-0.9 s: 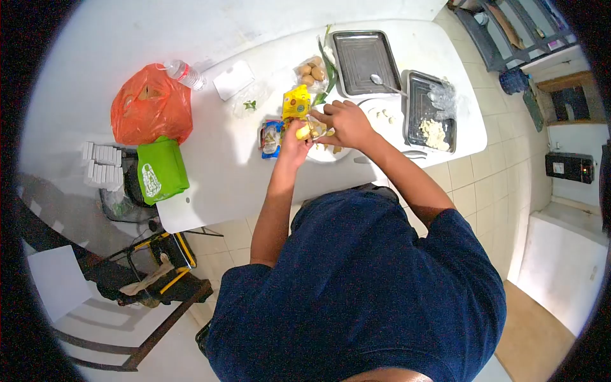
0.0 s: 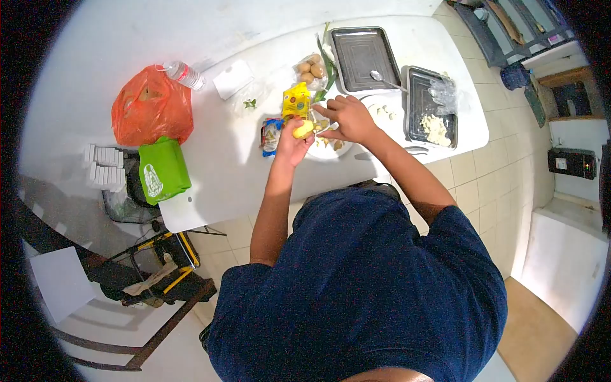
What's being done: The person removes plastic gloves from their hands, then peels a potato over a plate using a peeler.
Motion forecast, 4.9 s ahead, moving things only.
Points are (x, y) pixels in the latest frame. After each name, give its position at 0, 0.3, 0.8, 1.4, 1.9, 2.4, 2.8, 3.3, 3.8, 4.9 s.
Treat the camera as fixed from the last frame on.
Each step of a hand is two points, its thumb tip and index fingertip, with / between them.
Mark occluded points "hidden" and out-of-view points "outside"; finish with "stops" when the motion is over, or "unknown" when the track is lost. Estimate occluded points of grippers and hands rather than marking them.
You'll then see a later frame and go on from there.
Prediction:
right hand: (325, 137)/(318, 107) (326, 139)/(321, 109) (329, 140)/(325, 110) (329, 142)/(323, 113) (323, 142)/(313, 115) (329, 139)/(312, 118) (330, 139)/(313, 119) (328, 140)/(312, 121) (326, 138)/(312, 122) (332, 139)/(321, 112)

